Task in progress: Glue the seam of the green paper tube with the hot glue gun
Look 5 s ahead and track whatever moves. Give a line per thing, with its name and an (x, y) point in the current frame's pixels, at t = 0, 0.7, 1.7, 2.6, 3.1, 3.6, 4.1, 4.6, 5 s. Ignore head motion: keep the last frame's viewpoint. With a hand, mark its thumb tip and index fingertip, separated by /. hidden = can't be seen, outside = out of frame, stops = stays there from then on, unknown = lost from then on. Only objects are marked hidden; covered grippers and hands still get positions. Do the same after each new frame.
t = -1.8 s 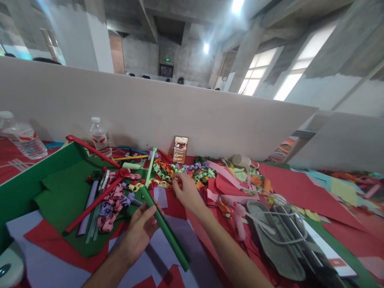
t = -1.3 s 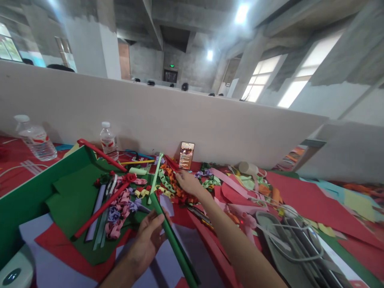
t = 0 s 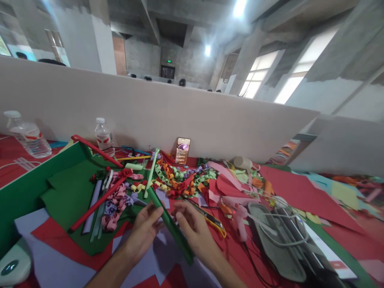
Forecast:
green paper tube: (169, 224) (169, 230) (171, 251) (164, 227) (165, 230) (171, 230) (179, 238) (181, 257) (185, 260)
pink hot glue gun: (240, 214) (240, 214) (240, 214) (240, 214) (240, 214) (240, 214) (245, 222) (252, 213) (244, 230)
left hand: (164, 207)/(163, 203) (168, 214)/(166, 211) (175, 227)/(179, 225) (150, 202)/(152, 199) (153, 201)/(152, 200) (169, 214)/(168, 210) (178, 222)/(175, 217) (186, 231)/(181, 223) (193, 236)/(185, 223)
right hand: (178, 212)/(173, 206) (174, 245)/(173, 241) (177, 218)/(169, 203) (189, 273)/(181, 231) (185, 272)/(178, 234) (174, 253)/(174, 259) (238, 233)/(242, 231) (244, 216)/(250, 230) (235, 235)/(242, 254)

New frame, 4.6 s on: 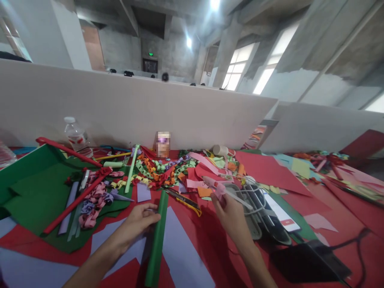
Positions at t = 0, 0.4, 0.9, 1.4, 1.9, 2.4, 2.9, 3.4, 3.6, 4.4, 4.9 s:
pink hot glue gun: (218, 190) (208, 204) (192, 203) (190, 203) (190, 204) (190, 203) (191, 204) (190, 205) stops
left hand: (162, 214)/(160, 209) (170, 217)/(164, 208) stops
right hand: (213, 194)/(218, 205) (203, 209)/(209, 224) (190, 209)/(191, 220) (189, 209)/(189, 218) (188, 211)/(189, 222) (189, 210)/(190, 219) (188, 211)/(190, 223) (189, 210)/(189, 221) (188, 211)/(187, 219) (187, 215)/(188, 227) (189, 213)/(191, 226)

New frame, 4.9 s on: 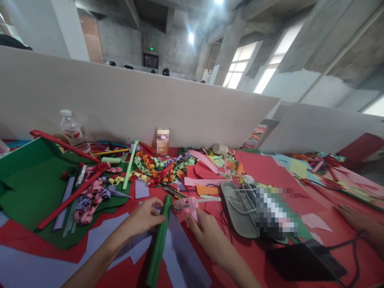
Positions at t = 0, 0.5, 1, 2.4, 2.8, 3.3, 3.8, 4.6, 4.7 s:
pink hot glue gun: (189, 205) (190, 205) (189, 207) (189, 208) (189, 212) (190, 218) (190, 218) (189, 225) (189, 226)
right hand: (188, 211)/(190, 223) (189, 212)/(193, 226) (187, 214)/(194, 229) (187, 215)/(196, 230) (186, 220)/(197, 235) (188, 228)/(198, 244) (189, 228)/(196, 241) (188, 234)/(191, 243) (188, 234)/(191, 243)

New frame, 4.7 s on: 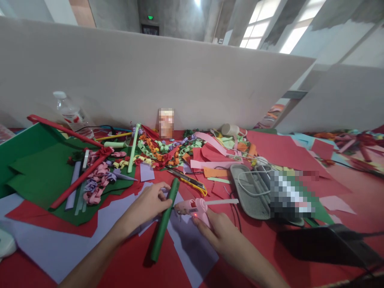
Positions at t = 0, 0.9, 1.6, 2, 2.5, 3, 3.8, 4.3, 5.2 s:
pink hot glue gun: (196, 208) (195, 212) (195, 215) (194, 220) (193, 220) (192, 227) (204, 218) (232, 180) (224, 178)
right hand: (195, 216)/(199, 224) (196, 221)/(201, 232) (197, 224)/(201, 233) (197, 232)/(202, 240) (196, 231)/(201, 240) (194, 241)/(199, 245) (205, 229)/(214, 241) (225, 185)/(225, 193) (221, 205)/(226, 196)

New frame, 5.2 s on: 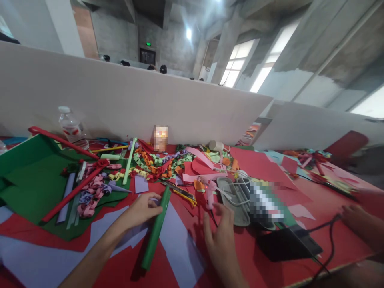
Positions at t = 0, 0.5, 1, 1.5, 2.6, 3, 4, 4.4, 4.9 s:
green paper tube: (157, 226) (152, 207) (152, 195) (152, 194) (153, 193) (154, 194) (158, 194) (155, 217) (161, 219)
left hand: (164, 209)/(163, 201) (155, 192)/(154, 191) (150, 185)/(148, 184) (151, 186)/(148, 184) (151, 188)/(149, 183) (138, 181)/(135, 181) (141, 184)/(138, 179) (139, 215)/(137, 213) (134, 220)/(137, 213)
right hand: (207, 212)/(211, 204) (162, 221)/(161, 226) (152, 217)/(153, 208) (157, 211)/(157, 210) (163, 208)/(161, 206) (167, 205)/(165, 206) (173, 202)/(172, 201) (180, 224)/(176, 213) (166, 242)/(161, 222)

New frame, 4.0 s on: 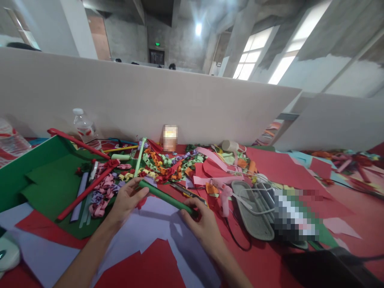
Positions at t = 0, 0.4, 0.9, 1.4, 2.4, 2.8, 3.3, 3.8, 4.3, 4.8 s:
green paper tube: (167, 198) (164, 224) (171, 226) (170, 224) (178, 203) (189, 195) (188, 204) (178, 206) (171, 215) (165, 201)
lavender paper sheet: (174, 226) (174, 226) (174, 226) (174, 226) (174, 226) (169, 234) (124, 248) (110, 242) stops
left hand: (150, 188)/(147, 182) (148, 220)/(146, 217) (143, 225)/(146, 217) (155, 246)/(156, 226) (128, 204)/(137, 195) (177, 258)/(189, 234) (144, 258)/(164, 239) (164, 197)/(169, 192) (166, 201)/(168, 197) (161, 197)/(161, 191)
right hand: (184, 209)/(183, 207) (192, 234)/(187, 221) (177, 252)/(171, 229) (173, 249)/(171, 225) (189, 214)/(186, 210) (195, 211)/(194, 210) (195, 219)/(194, 220) (179, 213)/(178, 212) (173, 216)/(170, 218) (172, 214)/(171, 209)

